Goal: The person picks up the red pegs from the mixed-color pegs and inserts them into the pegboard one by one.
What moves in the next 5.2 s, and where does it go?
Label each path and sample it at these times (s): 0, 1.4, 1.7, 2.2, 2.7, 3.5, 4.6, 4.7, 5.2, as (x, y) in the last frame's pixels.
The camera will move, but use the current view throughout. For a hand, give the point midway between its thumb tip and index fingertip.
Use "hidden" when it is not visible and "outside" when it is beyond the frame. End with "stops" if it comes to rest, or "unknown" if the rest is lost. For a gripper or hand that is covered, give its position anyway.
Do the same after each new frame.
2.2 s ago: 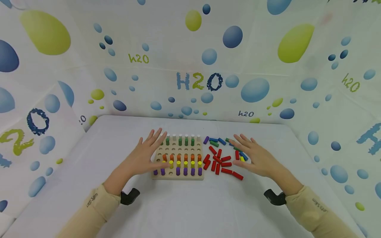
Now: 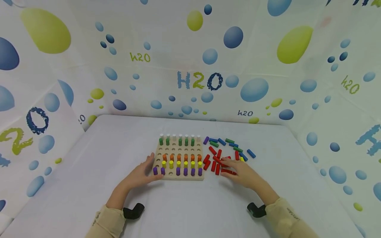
red wooden peg: (226, 171) (227, 172) (227, 172) (227, 173) (226, 169) (228, 159) (218, 154) (215, 153) (204, 149)
right hand: (216, 168) (216, 174) (218, 174) (218, 174) (218, 170) (222, 159) (213, 151) (211, 150) (199, 147)

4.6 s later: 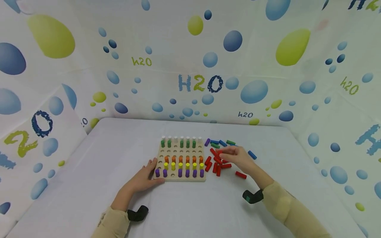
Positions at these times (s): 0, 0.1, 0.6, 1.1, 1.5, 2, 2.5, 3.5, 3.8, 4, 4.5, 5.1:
red wooden peg: (220, 155) (217, 154) (205, 150) (195, 147) (191, 145) (187, 143) (179, 141) (165, 142) (165, 142) (165, 143) (163, 147) (163, 148)
right hand: (214, 152) (212, 152) (201, 148) (192, 144) (187, 142) (181, 140) (174, 138) (160, 139) (160, 139) (159, 141) (157, 144) (157, 145)

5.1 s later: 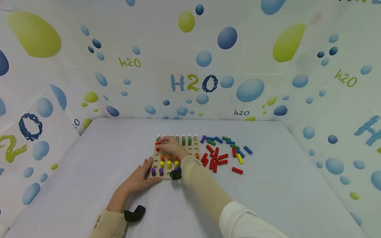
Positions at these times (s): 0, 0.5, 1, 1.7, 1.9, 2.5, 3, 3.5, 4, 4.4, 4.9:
right hand: (152, 145) (152, 146) (152, 146) (153, 143) (153, 143) (158, 146) (163, 150) (176, 151) (189, 152) (200, 152) (208, 151)

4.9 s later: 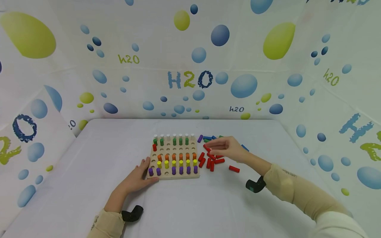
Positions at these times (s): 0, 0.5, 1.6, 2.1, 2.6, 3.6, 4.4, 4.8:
red wooden peg: (212, 166) (212, 166) (212, 166) (212, 166) (213, 167) (213, 163) (215, 160) (214, 158)
right hand: (204, 148) (206, 148) (206, 161) (206, 166) (207, 171) (207, 165) (211, 159) (210, 156)

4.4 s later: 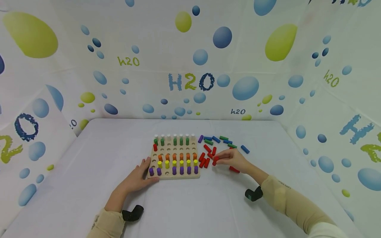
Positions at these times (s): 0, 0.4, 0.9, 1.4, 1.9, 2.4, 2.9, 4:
red wooden peg: (215, 161) (214, 158) (207, 154) (197, 150) (186, 145) (174, 141) (167, 140) (161, 143)
right hand: (211, 160) (211, 156) (203, 153) (192, 148) (182, 143) (170, 139) (164, 137) (156, 141)

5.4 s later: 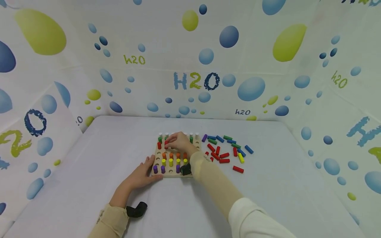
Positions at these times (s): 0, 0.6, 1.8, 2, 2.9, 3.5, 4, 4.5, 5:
right hand: (161, 144) (161, 144) (170, 142) (174, 142) (189, 146) (200, 148) (211, 147) (216, 149) (216, 152)

